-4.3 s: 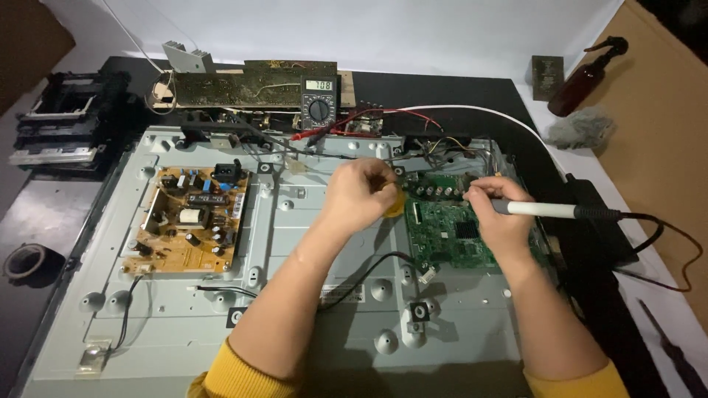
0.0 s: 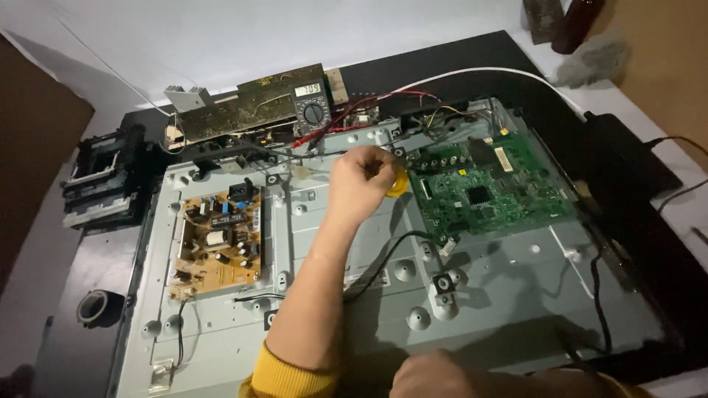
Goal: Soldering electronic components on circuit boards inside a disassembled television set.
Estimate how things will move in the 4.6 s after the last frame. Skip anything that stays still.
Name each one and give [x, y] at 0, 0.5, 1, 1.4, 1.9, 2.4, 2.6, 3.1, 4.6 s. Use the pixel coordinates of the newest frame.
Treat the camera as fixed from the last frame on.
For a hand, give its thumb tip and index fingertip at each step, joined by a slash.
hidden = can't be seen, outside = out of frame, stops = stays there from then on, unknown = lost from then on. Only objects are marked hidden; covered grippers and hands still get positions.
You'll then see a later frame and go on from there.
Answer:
white-handled soldering iron: hidden hidden hidden hidden [614, 139] [567, 145] [572, 149] [555, 159] [551, 168]
yellow solder wire spool: [397, 184] [398, 184] [397, 184] [399, 183] [399, 202] [372, 201] [364, 200] [389, 228] [383, 229]
left hand: [386, 170]/[393, 167] [386, 170]/[394, 169] [389, 166]/[390, 159] [391, 168]/[391, 162] [387, 189]/[402, 182] [370, 185]/[373, 179] [364, 187]/[363, 179] [388, 220]/[390, 214] [381, 220]/[388, 216]
right hand: [406, 397]/outside [466, 394]/outside unknown

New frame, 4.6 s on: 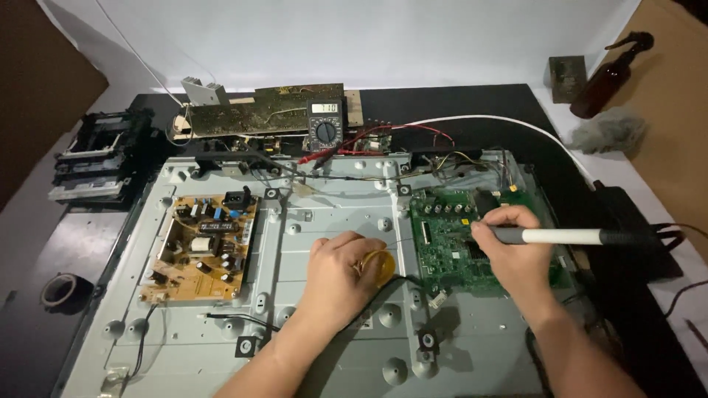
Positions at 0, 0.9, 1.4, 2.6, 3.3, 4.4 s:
white-handled soldering iron: [558, 237] [558, 237] [566, 250] [554, 246] stops
left hand: [377, 257]/[384, 255] [379, 261]/[386, 254] [368, 253]/[373, 244] [374, 263]/[380, 262] stops

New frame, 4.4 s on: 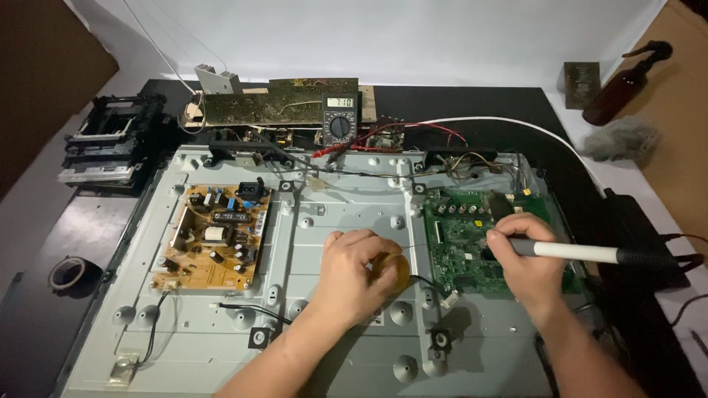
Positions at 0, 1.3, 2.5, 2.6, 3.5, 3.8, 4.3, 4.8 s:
left hand: [393, 262]/[398, 259] [391, 268]/[398, 266] [378, 258]/[383, 255] stops

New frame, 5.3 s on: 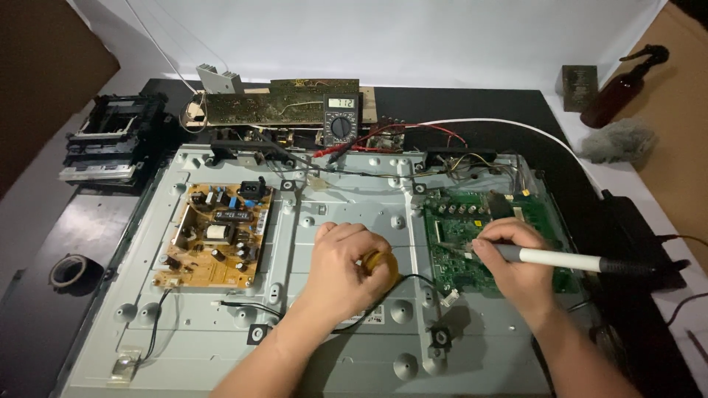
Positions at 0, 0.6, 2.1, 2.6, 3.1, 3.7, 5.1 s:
right hand: [478, 235]/[480, 241] [477, 234]/[479, 242] [486, 236]/[488, 251] [485, 238]/[487, 252] [485, 236]/[486, 251] [486, 238]/[488, 255] [483, 240]/[487, 258]

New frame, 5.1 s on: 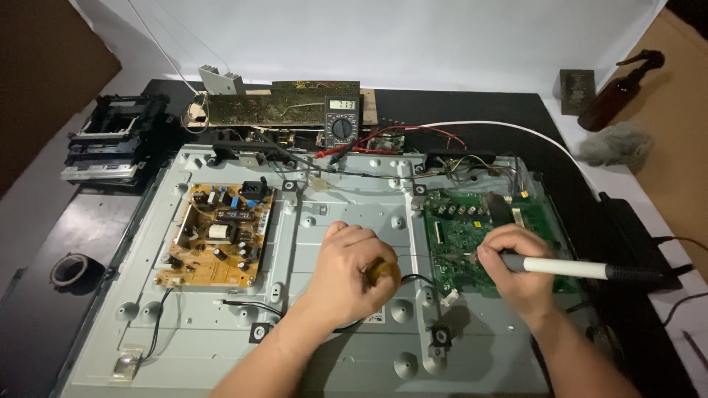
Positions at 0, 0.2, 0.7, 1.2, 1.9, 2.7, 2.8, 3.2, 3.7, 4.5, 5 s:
white-handled soldering iron: [561, 268] [561, 267] [564, 267] [570, 266] [573, 266] [573, 265] [573, 265] [573, 264] [582, 269] stops
yellow solder wire spool: [384, 275] [384, 275] [385, 277] [389, 281] [393, 284] stops
left hand: [385, 271]/[390, 270] [383, 272]/[389, 269] [382, 271]/[389, 271] [385, 284]/[393, 277] [389, 284]/[394, 280] [389, 285]/[395, 278] [388, 285]/[395, 279] [390, 286]/[396, 278] [388, 284]/[394, 280] [395, 286]/[400, 277] [395, 286]/[401, 279]
right hand: [482, 241]/[486, 258] [483, 241]/[487, 257] [484, 240]/[489, 256] [489, 244]/[493, 259] [492, 245]/[498, 261] [492, 245]/[497, 261] [492, 246]/[497, 261] [491, 245]/[497, 260] [498, 249]/[503, 265] stops

